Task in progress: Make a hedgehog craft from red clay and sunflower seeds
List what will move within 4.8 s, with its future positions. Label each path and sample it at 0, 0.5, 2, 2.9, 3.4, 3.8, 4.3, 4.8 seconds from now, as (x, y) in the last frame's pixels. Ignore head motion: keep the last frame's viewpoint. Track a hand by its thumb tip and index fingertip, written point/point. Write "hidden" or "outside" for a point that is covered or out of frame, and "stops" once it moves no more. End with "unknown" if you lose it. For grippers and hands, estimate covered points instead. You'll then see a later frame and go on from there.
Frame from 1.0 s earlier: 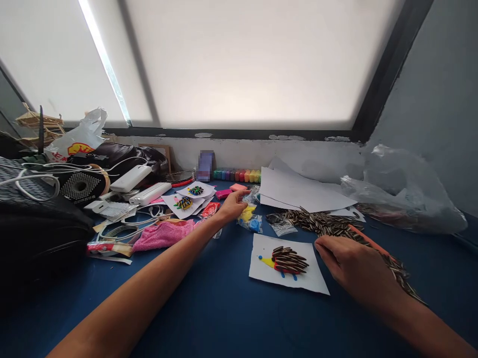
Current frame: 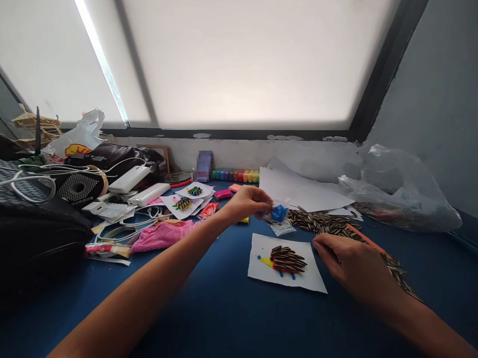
bag of yellow clay: (244, 219) (244, 212) (301, 235) (301, 232) (301, 232) (299, 231) (301, 234) (302, 233)
bag of blue clay: (277, 214) (281, 234) hidden hidden hidden hidden hidden hidden
left hand: (275, 208)/(274, 206) (249, 217)/(243, 208) (308, 230)/(307, 236) (314, 227)/(304, 233) (314, 229)/(305, 234) (315, 228)/(306, 233) (316, 233)/(309, 233) (319, 231)/(309, 233)
right hand: (317, 242)/(314, 251) (317, 244)/(315, 252) (311, 237)/(310, 244) (311, 236)/(308, 240) (312, 234)/(307, 242) (312, 236)/(303, 237) (310, 239)/(306, 246) (312, 234)/(312, 252)

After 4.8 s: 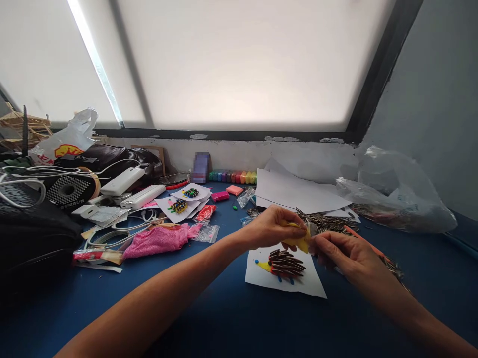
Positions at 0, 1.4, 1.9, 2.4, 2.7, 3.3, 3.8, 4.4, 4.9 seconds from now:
right hand: (310, 238)/(310, 256) (305, 244)/(301, 250) (306, 245)/(303, 250) (307, 243)/(310, 256) (308, 240)/(314, 254) (309, 241)/(314, 241) (309, 241)/(307, 240) (307, 242)/(304, 233) (306, 245)/(299, 238)

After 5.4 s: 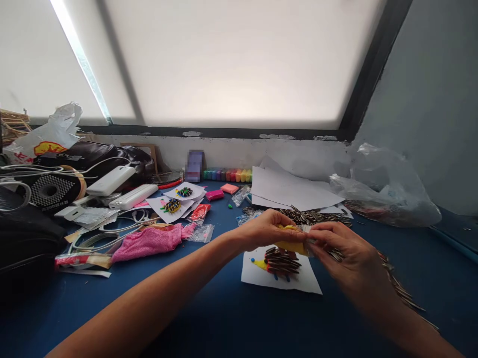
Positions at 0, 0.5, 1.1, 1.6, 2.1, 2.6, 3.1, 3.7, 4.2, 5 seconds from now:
bag of yellow clay: (294, 240) (293, 239) (259, 212) (254, 212) (249, 213) stops
small piece of yellow clay: hidden hidden (316, 233) (302, 239) (310, 232) (311, 241) (320, 235) (304, 237) (304, 228) (307, 234)
left hand: (314, 240)/(304, 245) (319, 239)/(303, 244) (268, 206)/(268, 204) (271, 204)/(273, 200) (328, 241)/(318, 245) (309, 219)/(299, 228) (301, 205)/(282, 225) (317, 232)/(306, 251) (310, 215)/(320, 249) (315, 231)/(303, 236)
right hand: (309, 240)/(300, 238) (310, 240)/(303, 242) (316, 232)/(312, 230) (304, 238)/(302, 240) (308, 239)/(305, 238) (316, 237)/(313, 243) (322, 224)/(325, 251) (300, 240)/(305, 240) (303, 239)/(304, 234) (307, 236)/(309, 235)

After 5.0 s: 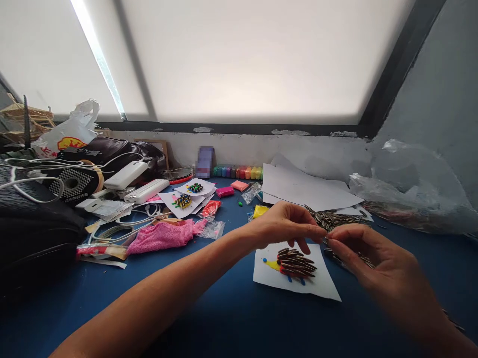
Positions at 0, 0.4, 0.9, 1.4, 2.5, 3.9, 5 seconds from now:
small piece of yellow clay: (327, 238) (320, 241) (325, 239) (310, 254) (302, 246) (303, 250) (304, 253)
left hand: (338, 234)/(321, 239) (348, 235)/(323, 247) (306, 222)/(308, 225) (282, 241)/(291, 238) stops
right hand: (327, 240)/(329, 238) (323, 243)/(324, 238) (322, 244)/(324, 245) (309, 251)/(309, 258) (300, 244)/(305, 251) (304, 249)/(305, 258) (304, 250)/(304, 260)

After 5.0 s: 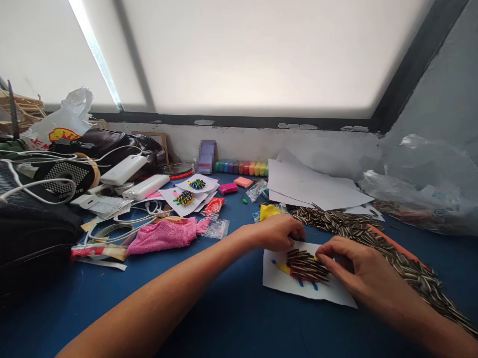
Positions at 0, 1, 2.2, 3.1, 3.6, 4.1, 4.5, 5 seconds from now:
bag of yellow clay: (270, 212) (270, 212) (278, 214) (331, 235) (326, 233) stops
left hand: (287, 242)/(302, 242) (288, 242)/(302, 242) (269, 220)/(274, 207) (338, 235)/(332, 228) (329, 229)/(331, 229) (338, 226)/(329, 233) (331, 228)/(332, 231) (328, 235)/(329, 231)
right hand: (317, 253)/(315, 263) (318, 256)/(310, 259) (325, 250)/(321, 259) (340, 229)/(335, 239) (341, 230)/(339, 239) (341, 233)/(333, 238) (336, 237)/(331, 241) (340, 231)/(335, 244)

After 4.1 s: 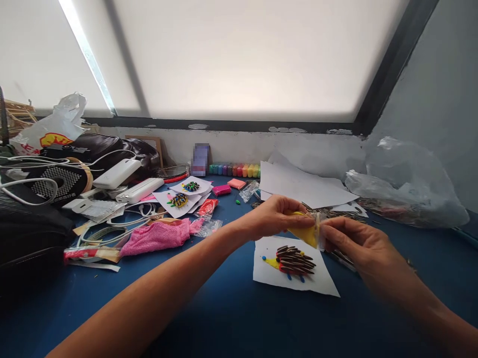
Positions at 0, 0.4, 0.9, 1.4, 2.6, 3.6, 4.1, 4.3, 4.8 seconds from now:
left hand: (319, 220)/(312, 227) (314, 223)/(315, 226) (311, 229)/(313, 226) (305, 228)/(310, 218) (320, 222)/(311, 219) (310, 235)/(312, 221) (302, 234)/(308, 224) (301, 236)/(309, 225) (309, 237)/(306, 219)
right hand: (321, 226)/(317, 232) (316, 230)/(314, 235) (321, 224)/(318, 238) (314, 234)/(311, 232) (321, 226)/(322, 236) (317, 228)/(316, 229) (323, 228)/(315, 227) (318, 230)/(313, 228) (312, 237)/(305, 233)

